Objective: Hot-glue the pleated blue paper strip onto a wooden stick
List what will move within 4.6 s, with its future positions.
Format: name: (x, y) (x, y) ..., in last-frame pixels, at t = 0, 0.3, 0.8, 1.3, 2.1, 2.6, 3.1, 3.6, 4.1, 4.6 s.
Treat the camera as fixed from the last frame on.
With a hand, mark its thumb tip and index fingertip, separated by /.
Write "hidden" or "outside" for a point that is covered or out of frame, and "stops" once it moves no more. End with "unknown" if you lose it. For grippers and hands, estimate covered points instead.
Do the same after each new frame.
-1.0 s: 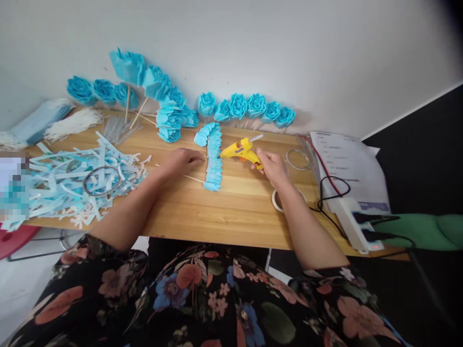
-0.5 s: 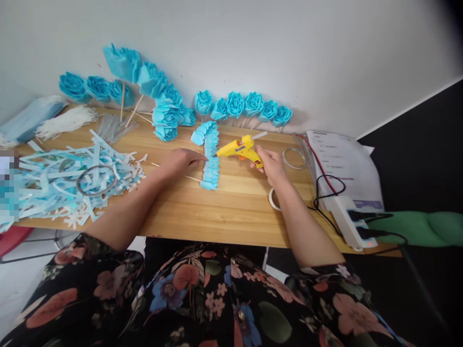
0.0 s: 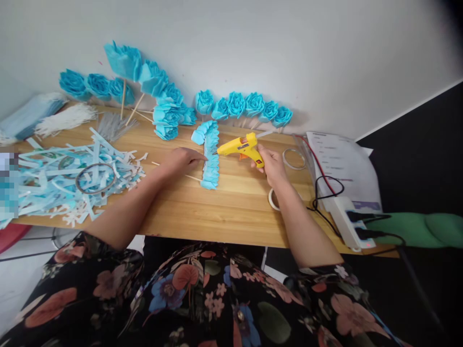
yellow hot glue gun: (242, 147) (237, 151) (240, 148) (236, 151) (237, 155) (238, 154) (240, 151) (237, 154) (237, 154) (237, 158)
right hand: (257, 141)/(252, 164) (250, 146)/(249, 169) (254, 143)/(251, 165) (249, 145)/(250, 167) (249, 146)/(250, 170) (251, 146)/(251, 169) (254, 144)/(252, 166) (250, 147)/(250, 169) (250, 147)/(251, 169) (247, 150)/(250, 172)

